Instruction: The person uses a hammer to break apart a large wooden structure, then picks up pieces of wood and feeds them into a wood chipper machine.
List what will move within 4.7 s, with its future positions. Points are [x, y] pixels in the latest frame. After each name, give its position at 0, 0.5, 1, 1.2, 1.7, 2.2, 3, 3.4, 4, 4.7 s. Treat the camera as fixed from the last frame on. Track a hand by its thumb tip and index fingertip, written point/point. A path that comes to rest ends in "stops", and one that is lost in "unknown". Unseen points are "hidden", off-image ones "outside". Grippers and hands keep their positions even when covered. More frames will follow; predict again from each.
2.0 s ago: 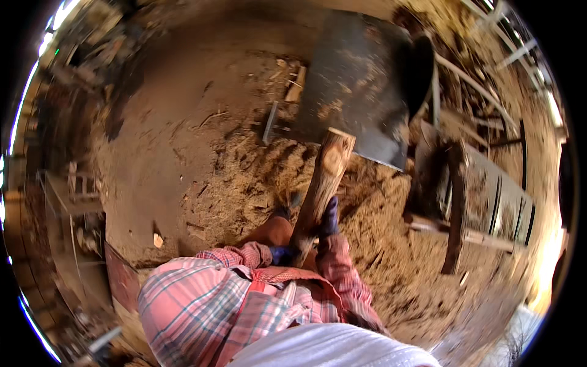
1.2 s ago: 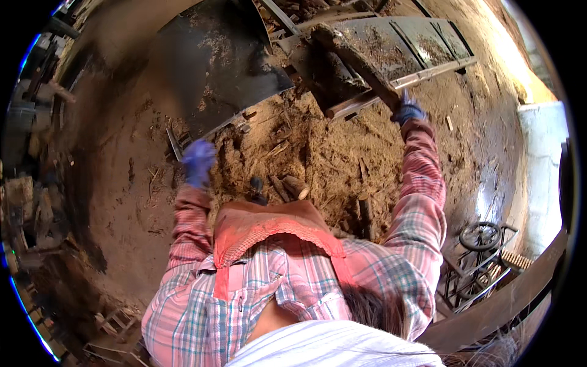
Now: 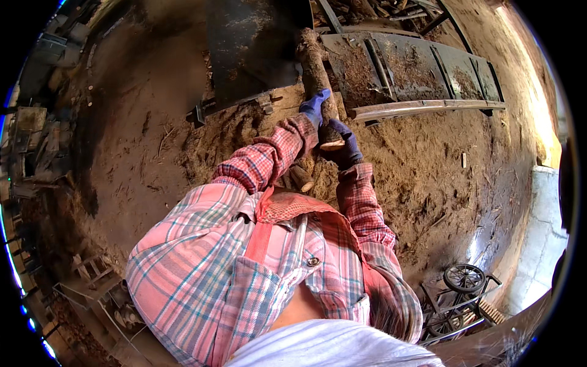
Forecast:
slightly curved dark-barked log: [317, 84] [317, 84] [313, 66] [315, 66] [300, 86] [313, 100] [317, 82] [312, 69] [306, 63] [320, 81]
left hand: [324, 91]/[325, 94] [321, 82]/[325, 90] [327, 73]/[330, 78] [332, 72]/[336, 77] [315, 105]/[315, 110] [321, 111]/[328, 117] [331, 96]/[329, 99] [325, 77]/[323, 85] [322, 85]/[304, 83] [332, 101]/[325, 104]
right hand: [333, 126]/[326, 120] [334, 111]/[321, 108] [322, 113]/[327, 100] [333, 108]/[332, 101] [315, 128]/[311, 126] [336, 145]/[321, 146] [339, 133]/[338, 129] [329, 110]/[323, 108] [332, 92]/[317, 90] [337, 116]/[324, 113]

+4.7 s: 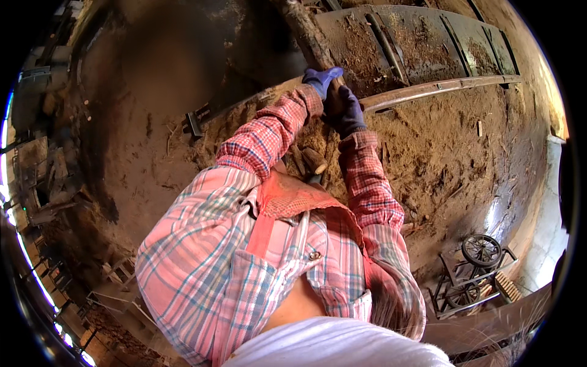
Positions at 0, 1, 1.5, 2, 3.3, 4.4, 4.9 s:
slightly curved dark-barked log: [315, 48] [298, 31] [314, 33] [276, 35] hidden hidden hidden
left hand: [332, 67]/[325, 71] [329, 67]/[306, 69] [339, 62]/[324, 65] [289, 70]/[296, 76] [84, 217]/[79, 210] [247, 210]/[250, 205] [246, 213]/[262, 215]
right hand: [339, 83]/[325, 81] [314, 73]/[331, 76] [324, 68]/[335, 67] [288, 85]/[287, 80] [122, 178]/[124, 178] [180, 244]/[184, 239] [163, 218]/[164, 217]

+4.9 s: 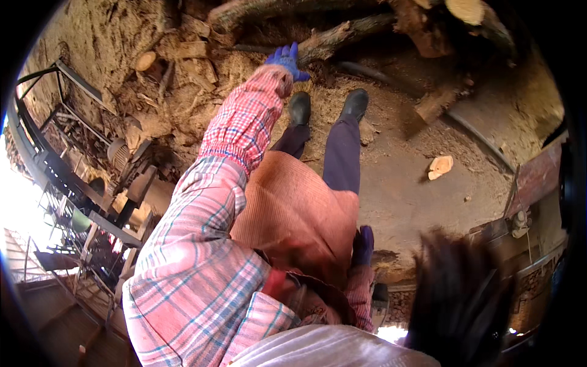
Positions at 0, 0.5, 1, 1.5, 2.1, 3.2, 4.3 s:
knobby gray-barked log: [341, 36] [330, 95] [158, 244] [67, 257] [53, 239] [60, 229] [52, 231]
left hand: [305, 74]/[292, 43] [303, 108]/[318, 91] [173, 302]/[147, 273] [81, 277]/[81, 277] [50, 222]/[51, 213] [52, 210]/[63, 201] [46, 223]/[46, 215]
right hand: [357, 233]/[362, 227] [401, 210]/[401, 201] unknown

